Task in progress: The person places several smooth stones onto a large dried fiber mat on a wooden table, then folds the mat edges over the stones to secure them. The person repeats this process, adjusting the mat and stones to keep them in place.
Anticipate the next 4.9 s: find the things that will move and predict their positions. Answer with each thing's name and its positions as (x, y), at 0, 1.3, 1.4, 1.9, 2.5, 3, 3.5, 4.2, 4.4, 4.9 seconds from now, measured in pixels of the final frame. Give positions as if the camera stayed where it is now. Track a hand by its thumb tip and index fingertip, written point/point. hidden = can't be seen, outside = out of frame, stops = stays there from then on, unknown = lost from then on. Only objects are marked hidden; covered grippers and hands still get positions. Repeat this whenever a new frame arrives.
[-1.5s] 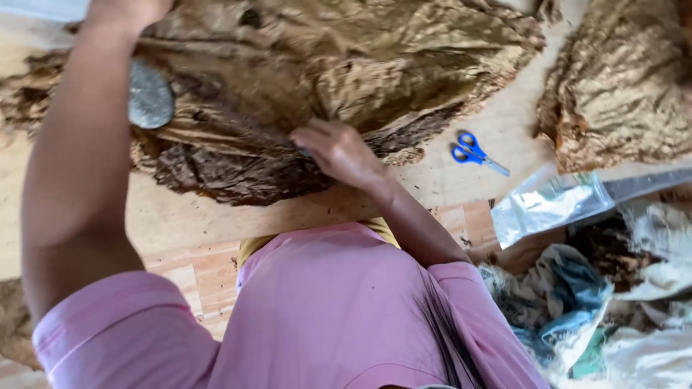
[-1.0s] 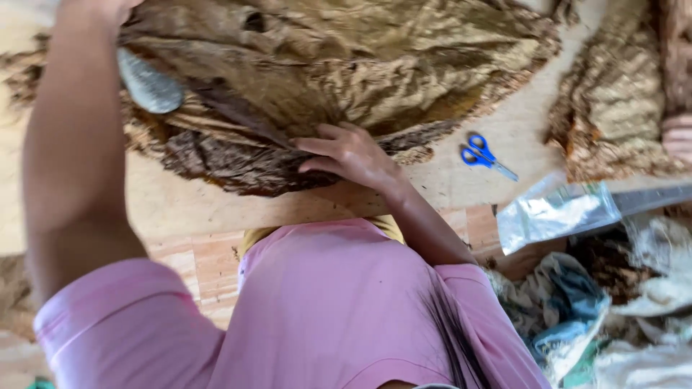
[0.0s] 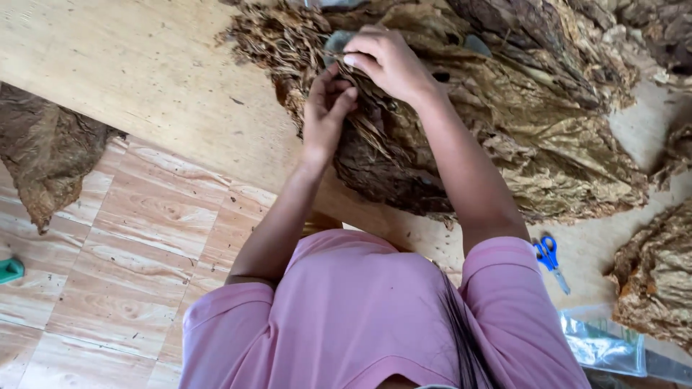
large golden-brown dried leaf: (476, 135) (484, 124) (485, 128) (489, 129) (480, 123) (479, 124) (476, 117) stops
large speckled gray stone: (338, 45) (338, 45) (338, 45) (338, 45) (351, 34) (343, 40) (341, 50) (337, 46) (339, 43) (342, 40)
left hand: (354, 92)/(339, 65) (353, 95)/(334, 39) (355, 95)/(332, 41) (352, 98)/(348, 71) (354, 91)/(352, 71) (338, 70)/(327, 27) (320, 82)/(321, 28) (322, 81)/(330, 27) (327, 49)/(337, 3) (446, 56)/(436, 35)
right hand: (348, 59)/(345, 56) (343, 61)/(337, 12) (345, 49)/(341, 25) (375, 45)/(377, 36) (352, 33)/(359, 14) (350, 25)/(349, 8) (339, 50)/(338, 30) (326, 51)/(341, 16) (344, 76)/(350, 22) (392, 129)/(414, 81)

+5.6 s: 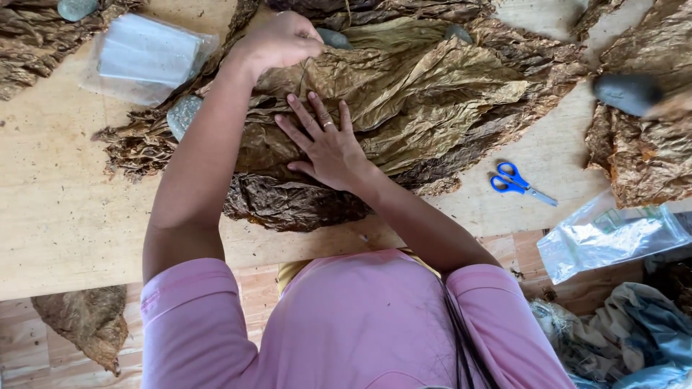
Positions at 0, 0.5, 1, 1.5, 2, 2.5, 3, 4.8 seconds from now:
large golden-brown dried leaf: (362, 95) (356, 91) (346, 111) (336, 104) (331, 111) (321, 110) (325, 107) (325, 147)
small blue-gray stone: (333, 39) (328, 37) (323, 36) outside (326, 41) (327, 31) (324, 32) hidden
left hand: (316, 44)/(319, 45) (332, 20)/(333, 24) (344, 94)/(342, 94) (317, 23)/(325, 35) (311, 10)/(324, 9) (293, 31)/(288, 29) (265, 31)/(249, 20) unknown
right hand: (284, 166)/(275, 116) (291, 168)/(278, 120) (319, 55)/(330, 25) outside (314, 53)/(319, 14) (314, 44)/(333, 17) (312, 44)/(334, 20) (302, 215)/(304, 217)

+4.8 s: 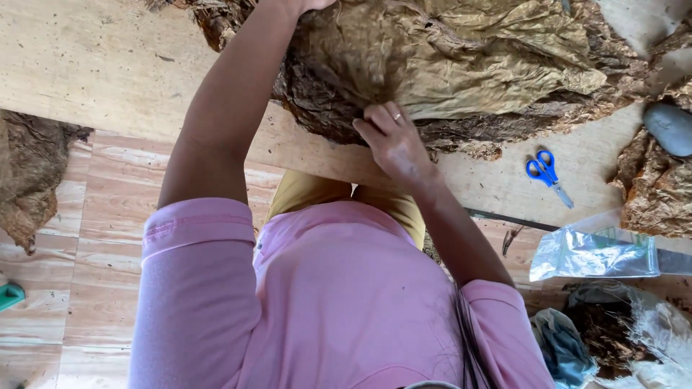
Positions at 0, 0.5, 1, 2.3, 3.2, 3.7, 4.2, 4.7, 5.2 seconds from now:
large golden-brown dried leaf: (422, 49) (436, 55) (433, 51) (431, 70) (397, 55) (422, 25) (406, 36) (403, 33) (409, 37)
dark gray oval stone: hidden hidden hidden (400, 105) (410, 106) (406, 90) (420, 87) stops
right hand: (358, 120)/(357, 124) (322, 96)/(322, 102) (319, 122)/(306, 101) (410, 119)/(416, 118) (394, 126)/(421, 83) (377, 112)/(412, 73) (540, 78)/(540, 99) (541, 88)/(534, 101) (528, 128)/(526, 136)

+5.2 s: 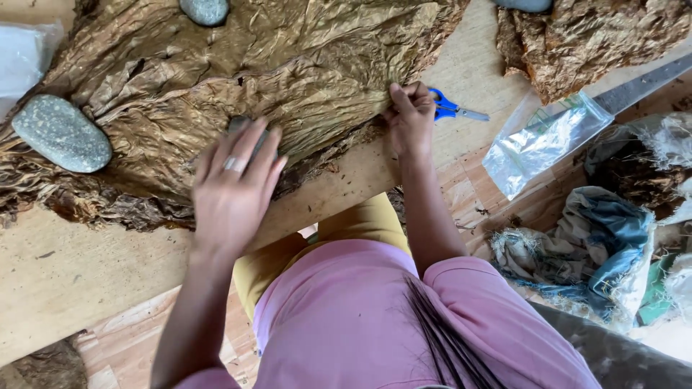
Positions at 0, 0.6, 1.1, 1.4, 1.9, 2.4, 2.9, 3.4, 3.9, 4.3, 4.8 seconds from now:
large golden-brown dried leaf: (238, 86) (235, 82) (233, 84) (235, 81) (239, 88) (233, 91) (224, 104) (236, 76) (233, 90) stops
left hand: (287, 156)/(279, 133) (361, 134)/(361, 55) (380, 92)/(379, 49) (394, 97)/(401, 55) (379, 49)/(387, 31) (372, 43)/(385, 32) (378, 69)/(379, 46) (386, 69)/(391, 38) (387, 78)/(395, 46) (383, 82)/(381, 64) (381, 81)/(377, 65)
right hand: (394, 86)/(399, 93) (408, 19)/(426, 27) outside outside/(449, 7) outside (394, 94)/(391, 86) (323, 150)/(322, 131) (322, 178)/(322, 171) outside outside outside

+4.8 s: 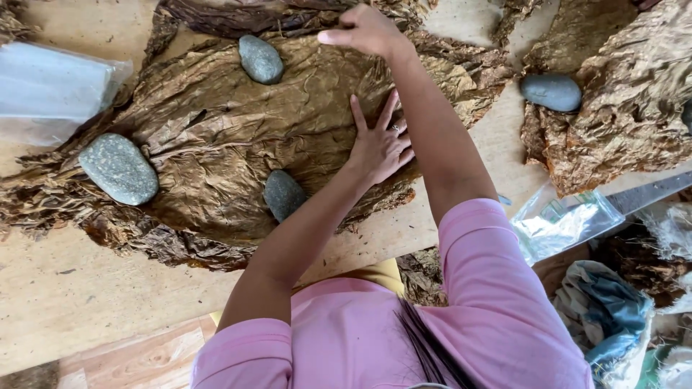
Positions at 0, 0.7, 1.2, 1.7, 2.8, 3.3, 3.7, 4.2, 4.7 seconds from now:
greenish-gray tapered stone: hidden hidden hidden (480, 44) (441, 103) (441, 103) (433, 102) (439, 83) (434, 102)
left hand: (416, 152)/(413, 135) (419, 151)/(428, 123) (417, 151)/(427, 124) (418, 150)/(432, 123) (430, 165)/(434, 125) (428, 177)/(441, 138) (429, 186)/(442, 153) (436, 223)/(448, 183) (238, 82)/(248, 78)
right hand: (318, 39)/(338, 20) (366, 28)/(378, 33) (384, 45)/(393, 27) (506, 3)/(477, 6) (482, 78)/(488, 90) (477, 77)/(487, 83) (436, 88)/(441, 72) (423, 91)/(431, 66) (335, 194)/(342, 150)

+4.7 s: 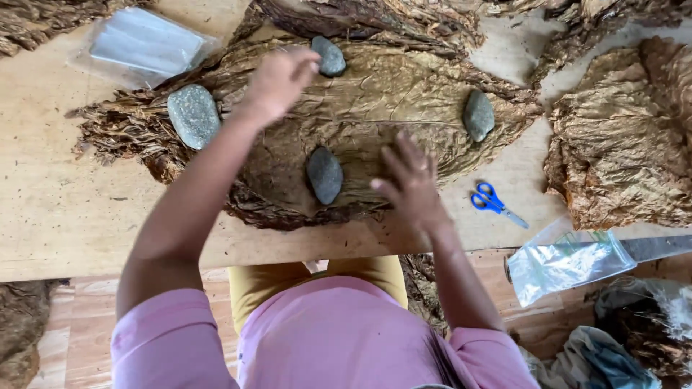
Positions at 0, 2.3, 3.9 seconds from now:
folded dark brown dried leaf: (351, 19) (285, 42) hidden
left hand: (316, 68)/(323, 67) (158, 37)/(155, 25) (321, 93)/(317, 55)
right hand: (374, 177)/(386, 142) (294, 30)/(297, 44) (335, 94)/(337, 66)

